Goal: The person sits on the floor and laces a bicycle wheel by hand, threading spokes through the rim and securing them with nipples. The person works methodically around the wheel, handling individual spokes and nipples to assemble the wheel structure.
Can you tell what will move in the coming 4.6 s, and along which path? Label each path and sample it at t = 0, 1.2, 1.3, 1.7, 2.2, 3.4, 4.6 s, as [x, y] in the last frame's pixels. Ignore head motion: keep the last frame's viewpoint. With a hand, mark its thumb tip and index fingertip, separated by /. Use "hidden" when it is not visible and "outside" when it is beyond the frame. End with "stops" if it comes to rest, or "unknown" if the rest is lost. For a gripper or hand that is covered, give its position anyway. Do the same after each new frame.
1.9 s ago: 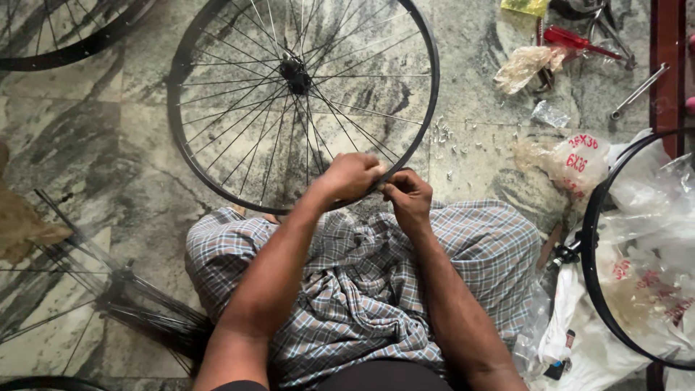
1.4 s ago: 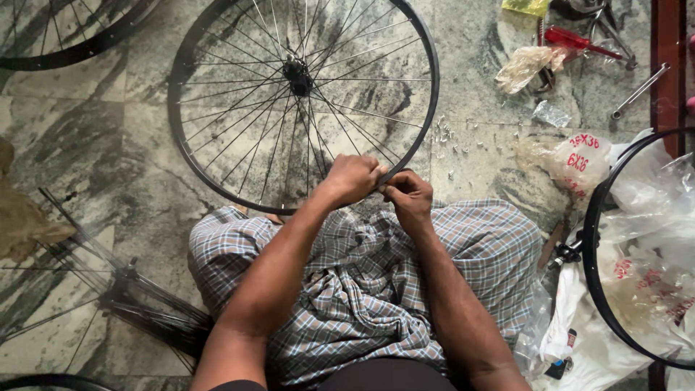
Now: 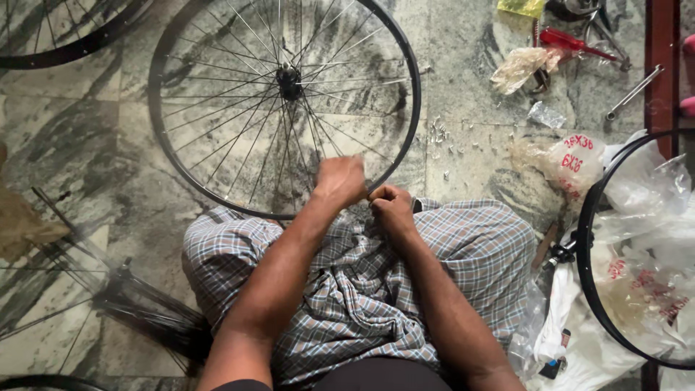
black spoked bicycle wheel: [287, 86] [302, 89] [302, 90] [302, 91] [305, 92] [312, 91] [302, 87]
left hand: [362, 185]/[355, 171] [331, 138]/[326, 131] [321, 135]/[310, 123] [324, 138]/[316, 128] [323, 139]/[320, 137] [331, 158]/[317, 127] [368, 182]/[365, 174]
right hand: [376, 202]/[373, 200] [347, 120]/[346, 111] [333, 111]/[334, 100] [326, 120]/[326, 115] [324, 107]/[318, 111] [423, 158]/[434, 146] [441, 147]/[466, 130]

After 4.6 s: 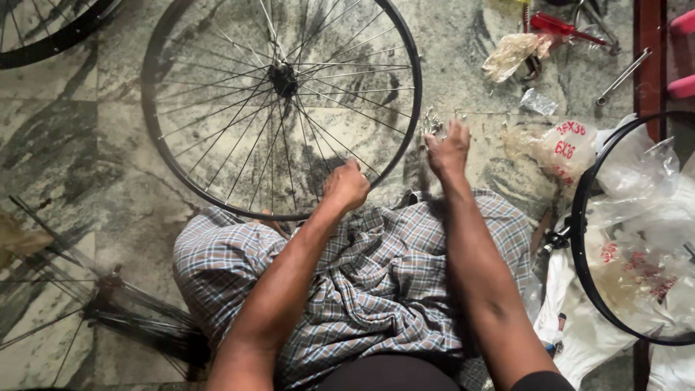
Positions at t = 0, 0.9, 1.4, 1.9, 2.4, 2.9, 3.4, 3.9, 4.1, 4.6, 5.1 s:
black spoked bicycle wheel: [282, 84] [276, 81] [276, 80] [272, 83] [273, 86] [274, 84] [275, 83] [270, 90] [266, 92] [259, 99] [257, 101]
left hand: [357, 179]/[353, 171] [368, 158]/[361, 163] [367, 155]/[363, 158] [373, 159]/[366, 166] [371, 160]/[363, 168] [370, 160]/[363, 167] [361, 160]/[365, 162] [364, 166]/[373, 168] [362, 163]/[373, 164] [363, 164]/[372, 161] [370, 166]/[372, 162]
right hand: [429, 140]/[452, 121] [438, 133]/[439, 128] [462, 118]/[459, 118] [408, 171]/[402, 170] [383, 178]/[387, 172] [376, 181]/[377, 178] [381, 176]/[383, 174] [381, 173]/[387, 170] [383, 171]/[384, 168] stops

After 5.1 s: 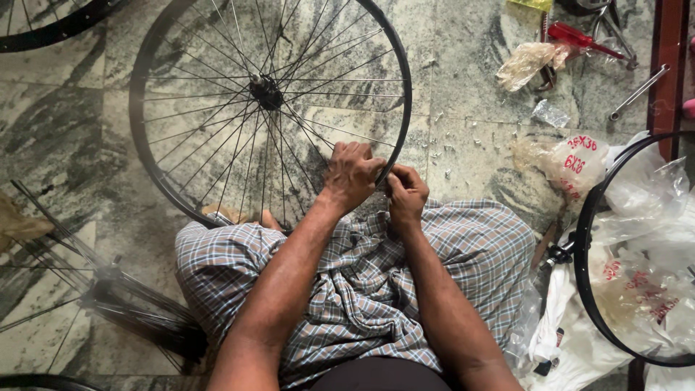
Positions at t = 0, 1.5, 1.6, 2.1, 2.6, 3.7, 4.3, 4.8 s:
black spoked bicycle wheel: [269, 96] [269, 87] stops
left hand: [380, 170]/[382, 166] [375, 162]/[372, 168] [378, 162]/[372, 165] [375, 162]/[372, 167] [372, 166]/[369, 171] [370, 163]/[370, 168] [372, 165]/[369, 175] [363, 168]/[352, 179]
right hand: [390, 174]/[390, 170] [378, 181]/[380, 178] [378, 182]/[383, 177] [378, 181]/[380, 174] [377, 184]/[380, 176] [376, 181]/[380, 174] [375, 180]/[377, 176] [399, 167]/[399, 160]

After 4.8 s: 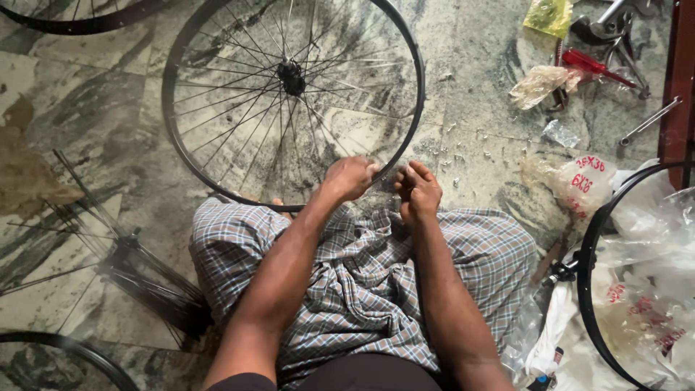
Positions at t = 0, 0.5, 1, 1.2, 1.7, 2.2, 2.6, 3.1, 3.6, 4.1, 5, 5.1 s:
black spoked bicycle wheel: [292, 81] [293, 82] [300, 78] [299, 81] [298, 77] [296, 78] [296, 81] [291, 83] [297, 79] [302, 75] stops
left hand: [375, 167]/[365, 177] [398, 171]/[391, 156] [394, 182]/[386, 175] [384, 176]/[383, 172] [380, 187]/[370, 191] [355, 127]/[341, 125] [345, 135]/[343, 138] [330, 108]/[330, 103] [322, 115]/[335, 120] [348, 171]/[344, 173] [380, 155]/[374, 156] [381, 154]/[374, 155]
right hand: [411, 170]/[412, 163] [400, 169]/[400, 168] [411, 166]/[411, 165] [410, 166]/[412, 164] [423, 139]/[421, 138] [411, 127]/[423, 117] [413, 131]/[425, 115] [404, 134]/[414, 123] [435, 143]/[440, 133] [411, 168]/[409, 164] [389, 182]/[390, 177] [388, 180]/[391, 177]

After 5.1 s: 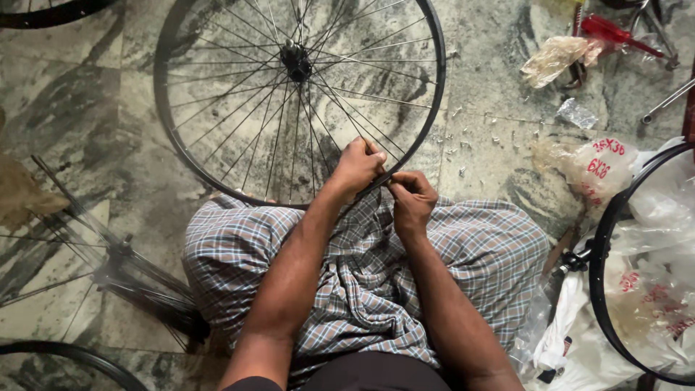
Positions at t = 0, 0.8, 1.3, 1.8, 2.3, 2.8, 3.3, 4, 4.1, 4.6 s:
black spoked bicycle wheel: [298, 67] [297, 67] [294, 68] [294, 66] [295, 66] [293, 66] [291, 65] [282, 59] stops
left hand: [384, 154]/[377, 155] [382, 154]/[374, 154] [376, 163]/[367, 156] [390, 158]/[378, 167] [385, 154]/[371, 169] [387, 166]/[382, 166] [381, 163]/[367, 170] [365, 152]/[366, 149] [376, 155]/[370, 157] [360, 169]/[357, 166]
right hand: [392, 182]/[395, 178] [385, 182]/[388, 180] [385, 179]/[391, 177] [392, 177]/[393, 174] [392, 175]/[393, 175] [389, 175]/[391, 177] [384, 179]/[388, 181] [413, 167]/[410, 161] [410, 168]/[407, 161] [403, 162]/[406, 157]

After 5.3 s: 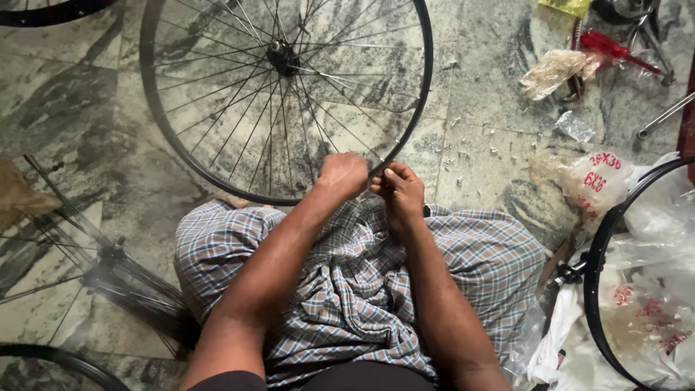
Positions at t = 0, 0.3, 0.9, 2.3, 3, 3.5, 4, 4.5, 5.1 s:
left hand: [357, 180]/[353, 178] [367, 158]/[355, 155] [381, 147]/[377, 153] [381, 148]/[375, 159] [381, 151]/[379, 159] [379, 152]/[375, 159] [380, 154]/[377, 153] [383, 151]/[378, 159] [382, 153]/[378, 161]
right hand: [390, 169]/[386, 165] [407, 162]/[407, 154] [392, 166]/[393, 159] [382, 169]/[384, 166] [384, 165]/[386, 162] [380, 170]/[382, 165] [382, 169]/[384, 165] stops

